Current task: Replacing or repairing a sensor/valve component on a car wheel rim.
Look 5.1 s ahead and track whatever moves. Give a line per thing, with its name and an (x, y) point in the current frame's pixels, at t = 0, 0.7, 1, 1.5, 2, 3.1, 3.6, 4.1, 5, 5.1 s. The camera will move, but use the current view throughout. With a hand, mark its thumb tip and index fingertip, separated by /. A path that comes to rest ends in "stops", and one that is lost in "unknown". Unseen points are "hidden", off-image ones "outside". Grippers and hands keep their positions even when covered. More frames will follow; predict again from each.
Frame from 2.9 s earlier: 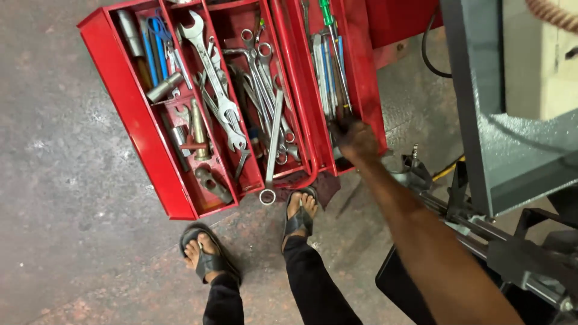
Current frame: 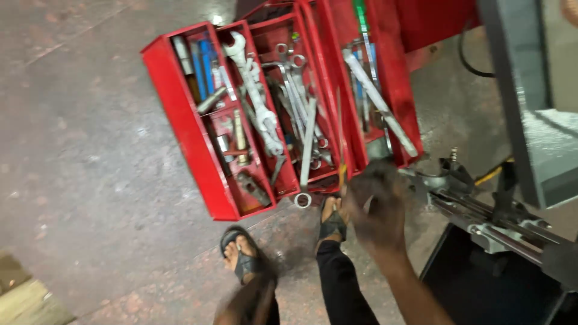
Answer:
small metal file with yellow handle: (341, 153) (331, 273) outside outside hidden hidden hidden outside outside outside
left hand: (253, 303)/(251, 282) (324, 304)/(330, 258) outside unknown
right hand: (347, 190)/(353, 187) (339, 302)/(325, 274) outside/(358, 311) outside unknown

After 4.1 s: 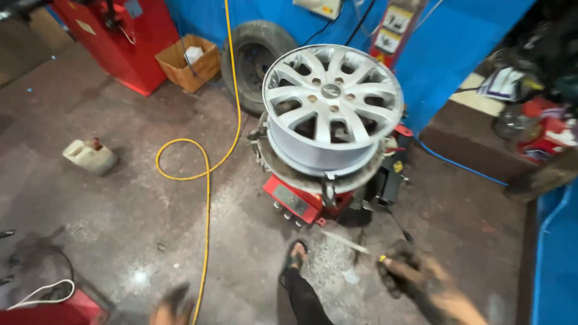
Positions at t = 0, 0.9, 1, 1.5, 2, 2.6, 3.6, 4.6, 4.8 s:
small metal file with yellow handle: (361, 249) (302, 88) (300, 89) (300, 89) (301, 83) (301, 86) (300, 92) (300, 94) (303, 89)
left hand: (198, 284)/(193, 276) (287, 89)/(292, 85) (288, 92)/(292, 88) (291, 96)/(294, 91) stops
right hand: (394, 257)/(388, 257) (305, 89)/(307, 92) (304, 90)/(307, 93) (303, 89)/(307, 91) (303, 85)/(305, 86) (303, 88)/(305, 89) (302, 92)/(302, 98) (310, 97)/(309, 100) (306, 88)/(305, 93)

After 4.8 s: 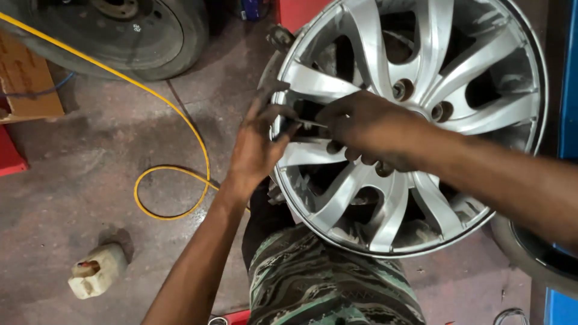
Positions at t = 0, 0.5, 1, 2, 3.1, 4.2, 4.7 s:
small metal file with yellow handle: (318, 125) (320, 123) (318, 123) (312, 120) (326, 115) (320, 114) (319, 109)
left hand: (296, 130)/(292, 115) (295, 126)/(295, 117) (295, 126)/(297, 117) (296, 123)/(295, 114) (300, 122)/(299, 114) (300, 120)/(300, 112) (300, 117)/(300, 110)
right hand: (330, 127)/(323, 125) (332, 132)/(336, 141) (340, 137)/(342, 142) (337, 126)/(336, 113) (363, 124)/(371, 133) (374, 127)/(347, 102) (328, 112)/(335, 129)

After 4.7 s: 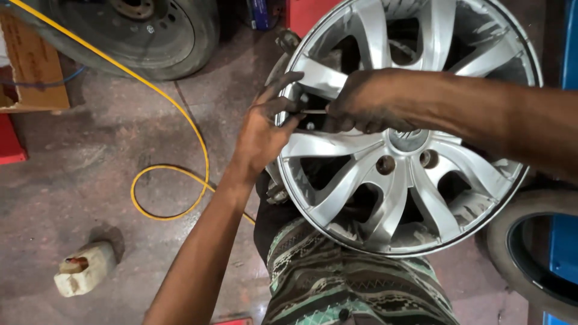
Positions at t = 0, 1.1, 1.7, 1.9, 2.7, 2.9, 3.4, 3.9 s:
small metal file with yellow handle: (320, 112) (325, 110) (321, 105) (323, 108) (334, 103) (336, 104) (350, 144) (364, 184)
left hand: (301, 119)/(301, 111) (301, 115)/(302, 110) (305, 112)/(304, 106) (306, 111)/(306, 102) (311, 108)/(311, 100) (312, 108)/(311, 101) (308, 111)/(305, 99) (345, 169)/(340, 149)
right hand: (329, 116)/(334, 133) (343, 119)/(361, 127) (372, 133)/(345, 94) (360, 128)/(336, 95) (382, 108)/(387, 101) (384, 116)/(373, 91) (424, 101)/(427, 94) (378, 201)/(363, 202)

